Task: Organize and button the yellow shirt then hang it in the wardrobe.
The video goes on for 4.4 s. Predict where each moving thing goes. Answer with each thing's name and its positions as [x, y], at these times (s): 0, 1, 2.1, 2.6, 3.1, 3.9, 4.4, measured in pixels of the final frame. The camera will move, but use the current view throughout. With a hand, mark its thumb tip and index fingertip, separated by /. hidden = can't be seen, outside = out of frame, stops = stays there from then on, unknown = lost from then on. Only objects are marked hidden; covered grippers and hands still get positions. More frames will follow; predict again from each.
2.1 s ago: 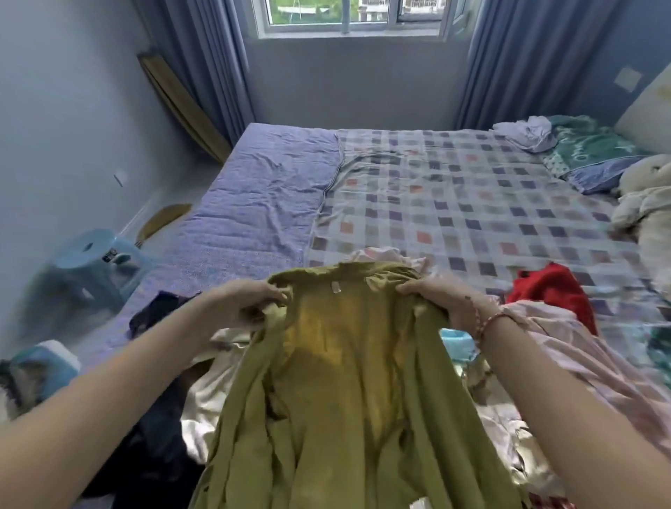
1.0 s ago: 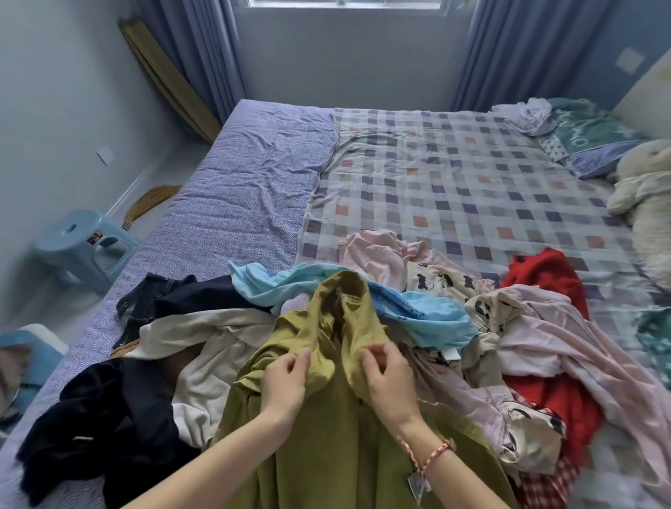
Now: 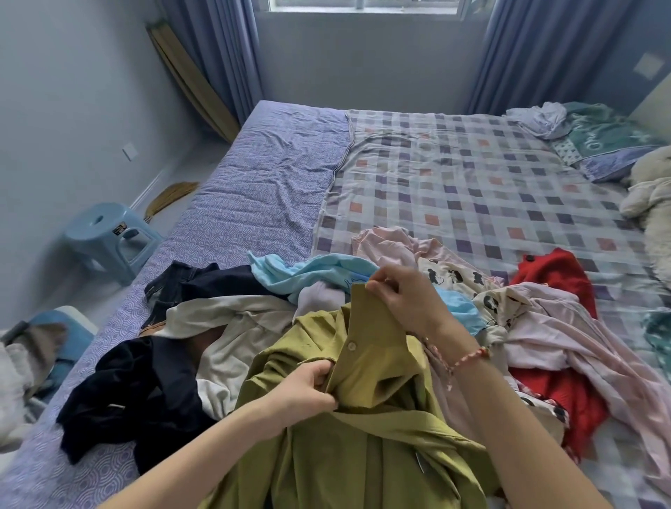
olive-yellow button-up shirt: [346, 446] [339, 457] [352, 461] [354, 460] [349, 447] [348, 459] [340, 460]
left hand: [338, 407]/[353, 380] [327, 368]/[334, 368] [349, 357]/[354, 357] [351, 368]/[356, 367] [347, 369]/[354, 364] [349, 376]/[355, 374] [350, 379]/[356, 378]
right hand: [365, 280]/[365, 281] [359, 361]/[359, 364] [358, 367]/[365, 354] [358, 368]/[364, 358] [358, 369]/[362, 357] [353, 377]/[357, 372] [353, 367]/[354, 366]

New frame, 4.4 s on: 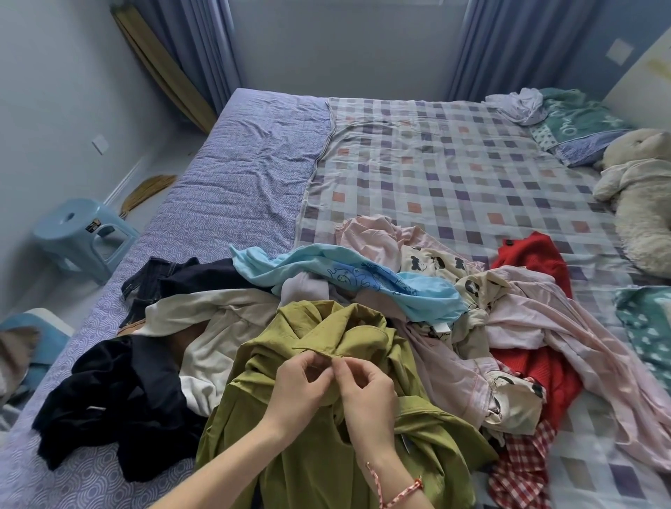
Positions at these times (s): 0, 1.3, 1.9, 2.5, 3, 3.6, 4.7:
olive-yellow button-up shirt: [325, 446] [332, 449] [324, 447] [322, 443] [314, 441] [309, 470] [324, 502]
left hand: [334, 366]/[339, 366] [336, 359]/[338, 352] [334, 359]/[335, 363] [330, 344]/[322, 350] [302, 323]/[315, 328] [248, 302]/[239, 332] [234, 318]/[260, 322]
right hand: [336, 355]/[336, 353] [338, 368]/[343, 358] [340, 372]/[345, 360] [332, 377]/[330, 394] [354, 388]/[342, 395] [371, 359]/[366, 355] [394, 391]/[387, 329]

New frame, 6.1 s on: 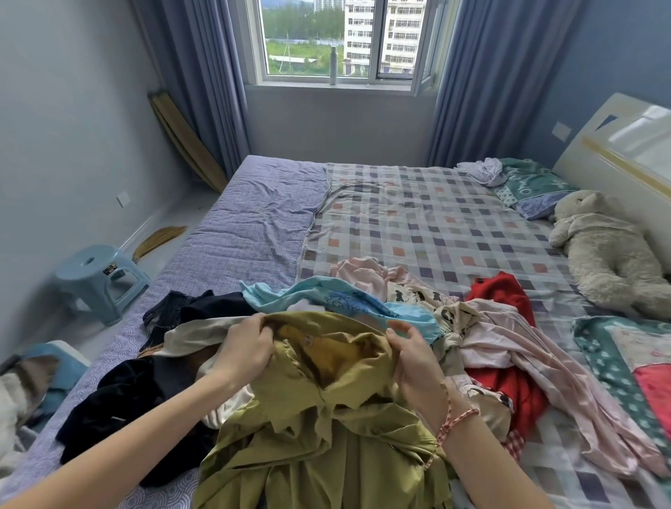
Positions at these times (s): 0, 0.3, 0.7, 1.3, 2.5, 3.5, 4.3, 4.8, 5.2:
olive-yellow button-up shirt: [325, 441] [323, 424] [328, 414] [355, 411] [331, 372] [334, 382] stops
left hand: [266, 319]/[276, 327] [264, 274]/[268, 285] [300, 261]/[338, 299] [303, 270]/[307, 262] [325, 344]/[319, 345] [335, 356]/[331, 364] [330, 352]/[335, 359] [336, 361]/[333, 360] [335, 360]/[335, 357]
right hand: [382, 330]/[375, 323] [368, 333]/[359, 309] [379, 281]/[377, 282] [467, 278]/[449, 282] [359, 341]/[351, 339] [338, 361]/[342, 358] [337, 357]/[337, 358] stops

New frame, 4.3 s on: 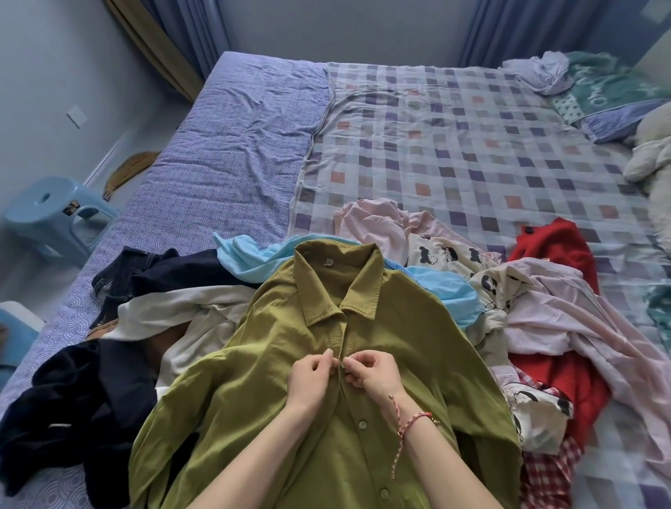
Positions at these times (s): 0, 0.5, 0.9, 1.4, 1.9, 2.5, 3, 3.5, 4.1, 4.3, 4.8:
olive-yellow button-up shirt: [335, 404] [334, 401] [333, 401] [334, 404] [336, 410] [339, 411] [342, 413] [340, 405] [339, 407] [341, 410] [339, 421]
left hand: [332, 353]/[340, 363] [340, 365]/[337, 368] [340, 365]/[340, 368] [333, 358]/[333, 367] [319, 464]/[313, 446] [344, 424]/[345, 436] [341, 428]/[349, 438] [349, 430]/[348, 443] [340, 425]/[342, 437] [345, 440]/[333, 443] [314, 473]/[306, 484]
right hand: [342, 361]/[343, 366] [343, 359]/[336, 366] [339, 357]/[339, 366] [343, 364]/[345, 362] [354, 421]/[357, 423] [354, 428]/[355, 436] [354, 430]/[355, 438] [352, 423]/[349, 442] [352, 422]/[353, 445] [365, 454]/[362, 463] [369, 491]/[373, 499]

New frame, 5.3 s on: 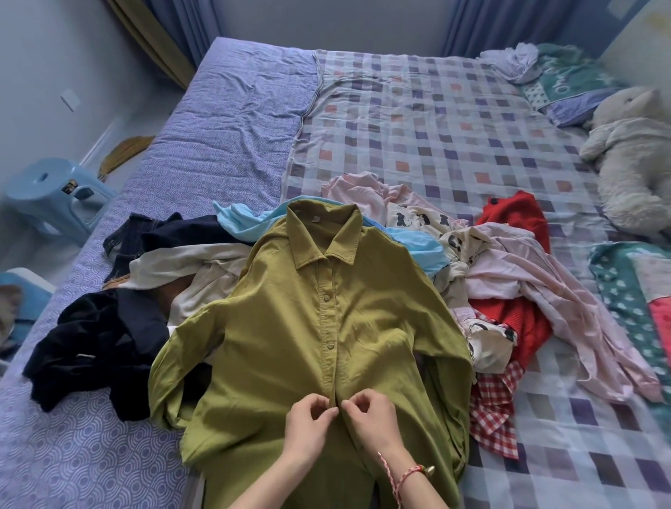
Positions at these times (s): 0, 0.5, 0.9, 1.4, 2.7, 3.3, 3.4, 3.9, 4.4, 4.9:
left hand: [336, 406]/[330, 409] [332, 407]/[338, 411] [337, 408]/[333, 416] [331, 409]/[334, 410] [332, 396]/[330, 405] [330, 397]/[331, 401] [330, 397]/[330, 401] [325, 397]/[327, 403] stops
right hand: [341, 398]/[345, 406] [341, 404]/[341, 412] [342, 408]/[334, 413] [335, 395]/[332, 410] [335, 398]/[329, 404] [335, 400]/[331, 400] [336, 399]/[332, 398] [331, 398]/[325, 403] [331, 398]/[321, 406] [332, 394]/[329, 405]

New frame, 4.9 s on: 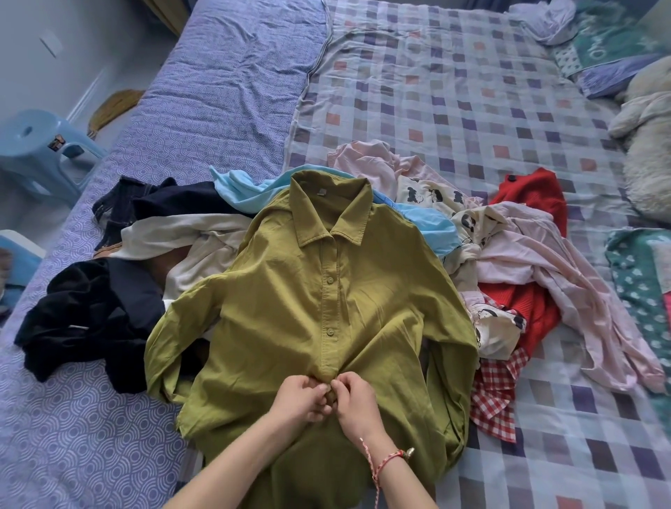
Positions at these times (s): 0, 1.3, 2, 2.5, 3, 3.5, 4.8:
olive-yellow button-up shirt: [323, 329] [325, 354] [326, 352] [328, 358] [328, 357] [327, 353] [327, 349]
left hand: [323, 384]/[325, 392] [331, 457]/[324, 467] [343, 451]/[342, 457] [338, 458]/[340, 460] [342, 460]/[335, 472] [341, 458]/[346, 468] [332, 448]/[332, 460]
right hand: [333, 379]/[330, 390] [349, 481]/[351, 447] [349, 431]/[349, 432] [345, 454]/[347, 470] [345, 455]/[336, 465] [348, 444]/[344, 458] [345, 449]/[336, 461]

